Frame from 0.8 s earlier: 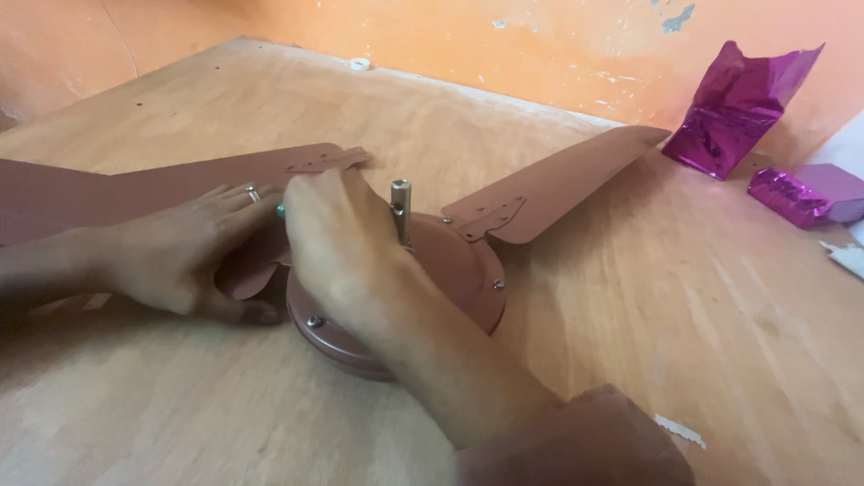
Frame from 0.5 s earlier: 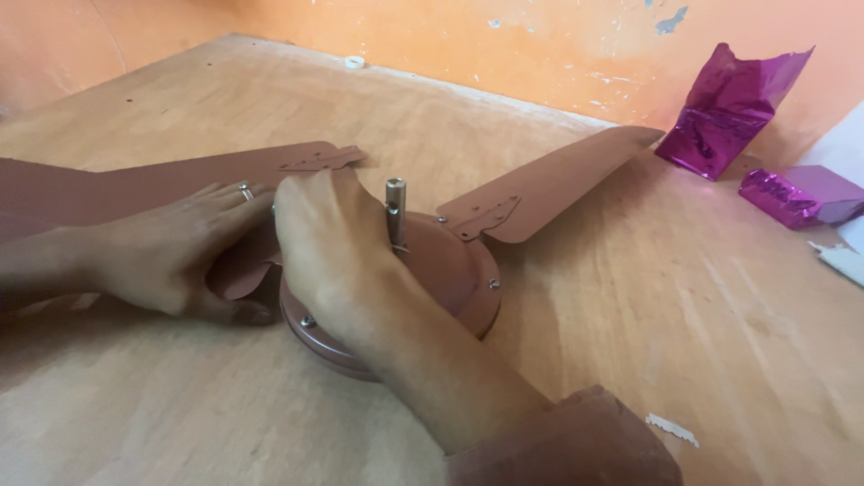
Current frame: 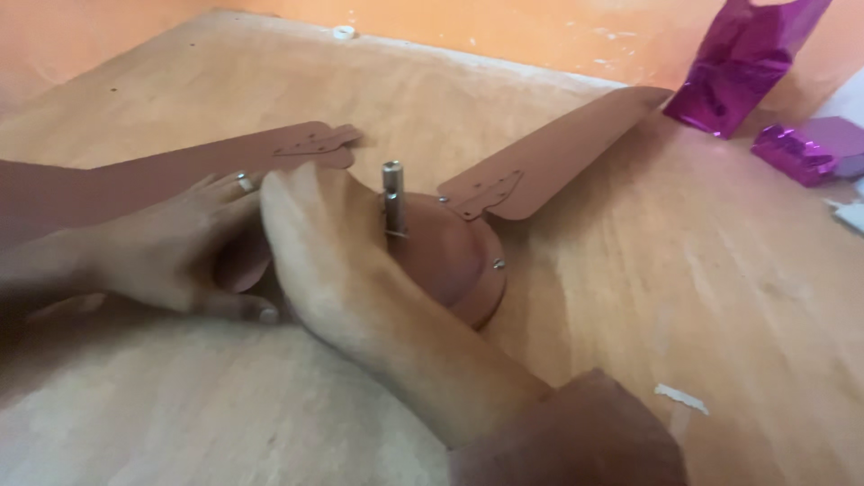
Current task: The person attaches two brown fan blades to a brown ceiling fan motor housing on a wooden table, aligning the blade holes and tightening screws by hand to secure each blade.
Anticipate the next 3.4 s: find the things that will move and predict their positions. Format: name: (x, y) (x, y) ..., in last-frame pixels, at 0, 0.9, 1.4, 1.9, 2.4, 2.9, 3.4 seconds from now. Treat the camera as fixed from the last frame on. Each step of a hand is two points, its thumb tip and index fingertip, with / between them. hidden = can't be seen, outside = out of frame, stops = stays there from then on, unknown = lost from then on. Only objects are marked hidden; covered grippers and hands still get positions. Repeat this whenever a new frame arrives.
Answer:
brown ceiling fan motor with attached blades: (405, 267) (405, 267) (405, 267) (385, 295) (383, 290) (374, 291) (362, 290)
green-handled screwdriver: hidden (352, 200) (461, 202) (453, 211) (441, 232) (435, 244) (425, 246)
left hand: (262, 311)/(295, 193) (299, 241)/(292, 236) (296, 238)/(281, 244) (287, 240)/(286, 239) (262, 306)/(302, 213) (265, 239)/(305, 198) (261, 238)/(305, 194)
right hand: (295, 237)/(293, 231) (338, 175)/(374, 160) (418, 194)/(446, 208) (421, 211)/(445, 223) (413, 237)/(444, 239) (397, 245)/(442, 245) (380, 244)/(430, 231)

